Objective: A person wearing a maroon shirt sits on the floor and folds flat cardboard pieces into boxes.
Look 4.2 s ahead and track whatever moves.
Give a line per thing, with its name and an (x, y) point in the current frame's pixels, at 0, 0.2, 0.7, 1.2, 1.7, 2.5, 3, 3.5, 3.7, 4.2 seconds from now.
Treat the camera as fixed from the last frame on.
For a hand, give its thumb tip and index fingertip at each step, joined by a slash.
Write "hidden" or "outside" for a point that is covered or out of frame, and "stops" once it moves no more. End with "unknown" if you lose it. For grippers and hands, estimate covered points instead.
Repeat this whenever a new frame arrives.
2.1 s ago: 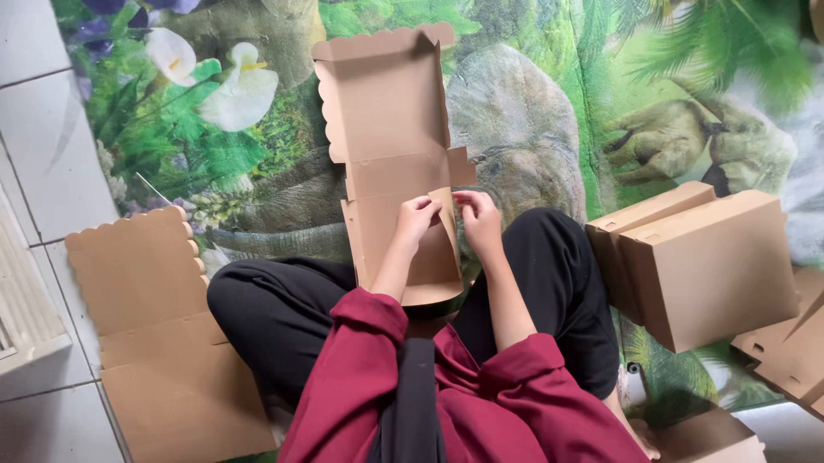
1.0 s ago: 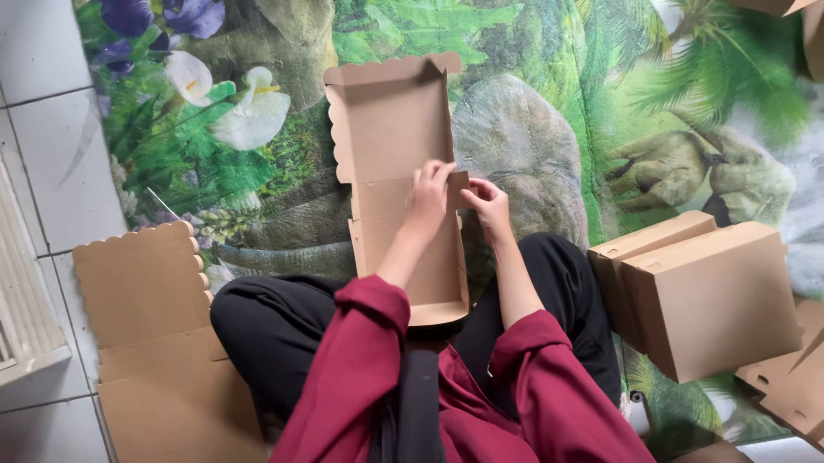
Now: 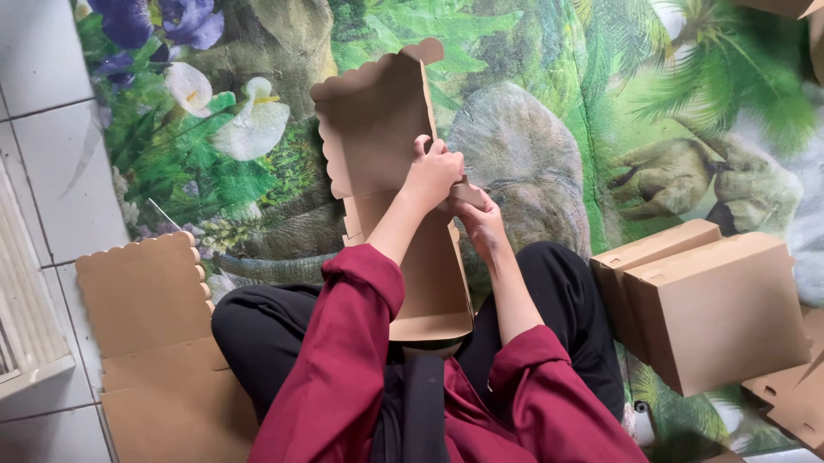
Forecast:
left hand: (457, 178)/(454, 171) (457, 179)/(452, 171) (452, 176)/(448, 172) (455, 180)/(452, 172) (330, 199)/(316, 205) (340, 207)/(343, 201) stops
right hand: (451, 202)/(460, 184) (452, 202)/(461, 185) (451, 202)/(456, 186) (453, 204)/(460, 187) (487, 211)/(477, 189) (368, 241)/(343, 217) (361, 243)/(341, 218) (358, 240)/(344, 217) (360, 238)/(344, 217) (364, 244)/(341, 219)

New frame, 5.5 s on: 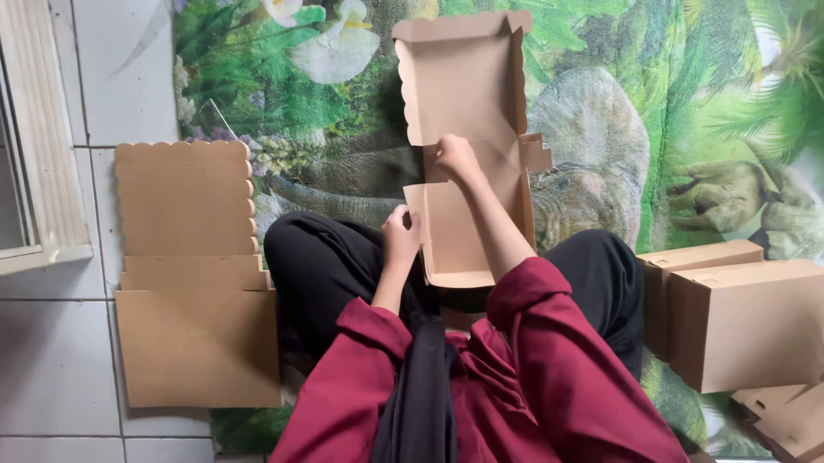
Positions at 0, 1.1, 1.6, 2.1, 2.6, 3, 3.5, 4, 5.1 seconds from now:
brown cardboard box with scalloped lid: (469, 152) (488, 177) (484, 180) (485, 186) (481, 189) (482, 192) (482, 191) (496, 181) (497, 161)
left hand: (415, 214)/(412, 214) (423, 198)/(420, 198) (438, 206)/(429, 218) (423, 213)/(417, 214) (419, 217)/(415, 218) (422, 219)/(417, 220) (422, 219)/(417, 223) (429, 195)/(426, 198) (434, 172)/(426, 175)
right hand: (439, 160)/(435, 156) (432, 206)/(434, 194) (427, 203)/(429, 203) (432, 217)/(436, 220) (430, 221)/(437, 231) (428, 230)/(432, 225) (416, 230)/(426, 223) (433, 206)/(437, 201) (440, 183)/(445, 181)

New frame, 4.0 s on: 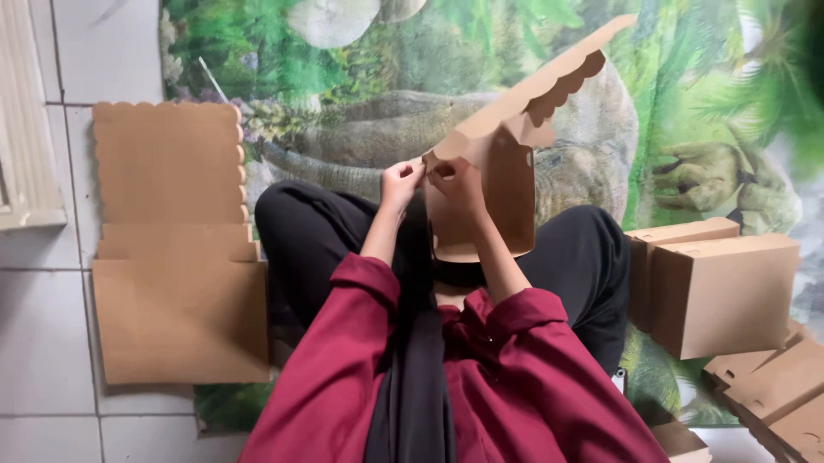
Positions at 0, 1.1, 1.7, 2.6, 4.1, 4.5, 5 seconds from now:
brown cardboard box with scalloped lid: (494, 152) (494, 135) (488, 136) (479, 140) (473, 151) stops
left hand: (425, 167)/(422, 171) (432, 144)/(423, 148) (418, 150)/(413, 150) (418, 160)/(412, 156) (411, 172)/(398, 180) (405, 180)/(397, 185) (407, 168)/(395, 167)
right hand: (432, 175)/(436, 171) (437, 155)/(442, 153) (427, 155)/(433, 153) (426, 158)/(426, 157) (411, 169)/(410, 172) (413, 174)/(412, 178) (409, 177)/(410, 177)

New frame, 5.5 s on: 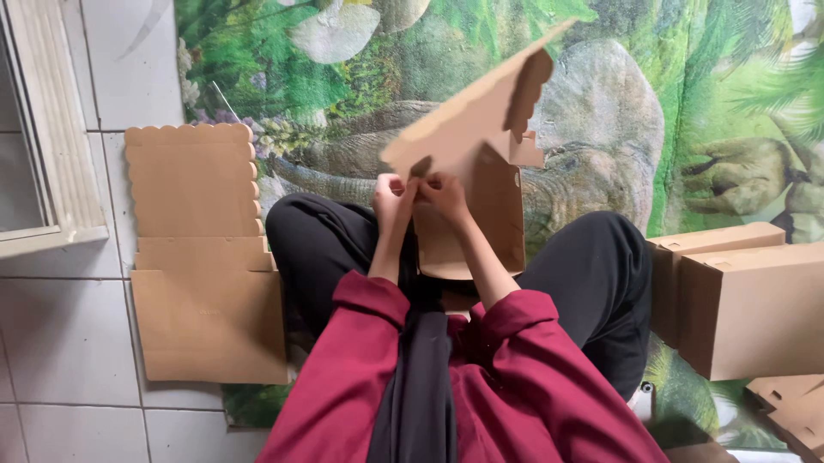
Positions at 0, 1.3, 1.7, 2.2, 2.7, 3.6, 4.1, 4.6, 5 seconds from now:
brown cardboard box with scalloped lid: (470, 157) (461, 164) (458, 165) (463, 155) (482, 141) (473, 156) (470, 167) stops
left hand: (417, 181)/(400, 180) (406, 183)/(401, 190) (407, 182)/(408, 200) (406, 165)/(396, 177) (442, 194)/(408, 173) (451, 268)/(454, 247) (498, 256)/(492, 222) (517, 254)/(535, 214) (529, 244)/(526, 227)
right hand: (420, 184)/(422, 180) (519, 232)/(513, 218) (521, 231)/(513, 219) (514, 229)/(511, 216) (509, 220)/(523, 206) (560, 172)/(567, 160) (527, 176)/(530, 162) (527, 178)/(524, 166) (519, 193)/(524, 176)

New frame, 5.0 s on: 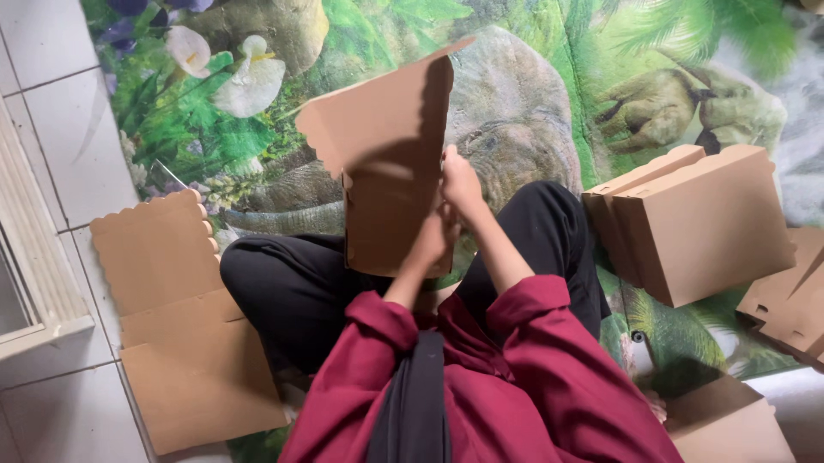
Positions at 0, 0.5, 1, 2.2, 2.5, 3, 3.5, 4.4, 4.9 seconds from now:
brown cardboard box with scalloped lid: (390, 165) (393, 164) (390, 173) stops
left hand: (463, 221)/(458, 207) (439, 174)/(435, 175) (433, 180)/(428, 177) (439, 187)/(434, 191) (439, 190)/(435, 191) (437, 188)/(432, 191) (436, 180)/(432, 184) stops
right hand: (445, 178)/(444, 161) (435, 193)/(438, 182) (444, 192)/(454, 189) (441, 190)/(445, 190) (441, 190)/(445, 189) (439, 187)/(444, 186) (442, 181)/(454, 181) (438, 188)/(448, 185) (434, 181)/(449, 192)

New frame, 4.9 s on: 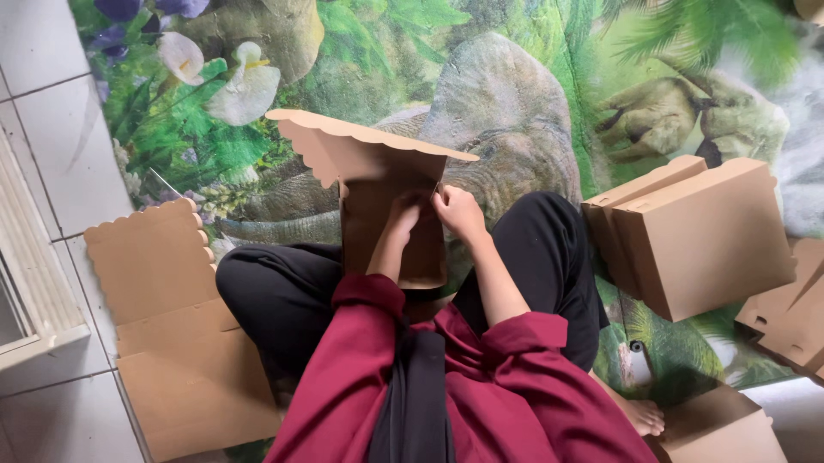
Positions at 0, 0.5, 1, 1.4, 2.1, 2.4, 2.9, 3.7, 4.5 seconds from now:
brown cardboard box with scalloped lid: (384, 190) (391, 191) (388, 188) (391, 185) (383, 191) (380, 206) (401, 205) (408, 213) (399, 222)
left hand: (428, 196)/(432, 194) (347, 252)/(314, 234) (348, 252)/(340, 235) (346, 254)/(343, 235) (345, 249)/(345, 235) (360, 227)/(351, 214) (341, 241)/(349, 239) (385, 261)/(376, 257) (378, 268)/(373, 262)
right hand: (429, 195)/(444, 207) (436, 190)/(443, 200) (436, 197)/(441, 203) (437, 206)/(443, 205) (432, 182)/(433, 187) (424, 200)/(406, 172) (459, 201)/(431, 196) (405, 277)/(413, 257) (397, 278)/(408, 263)

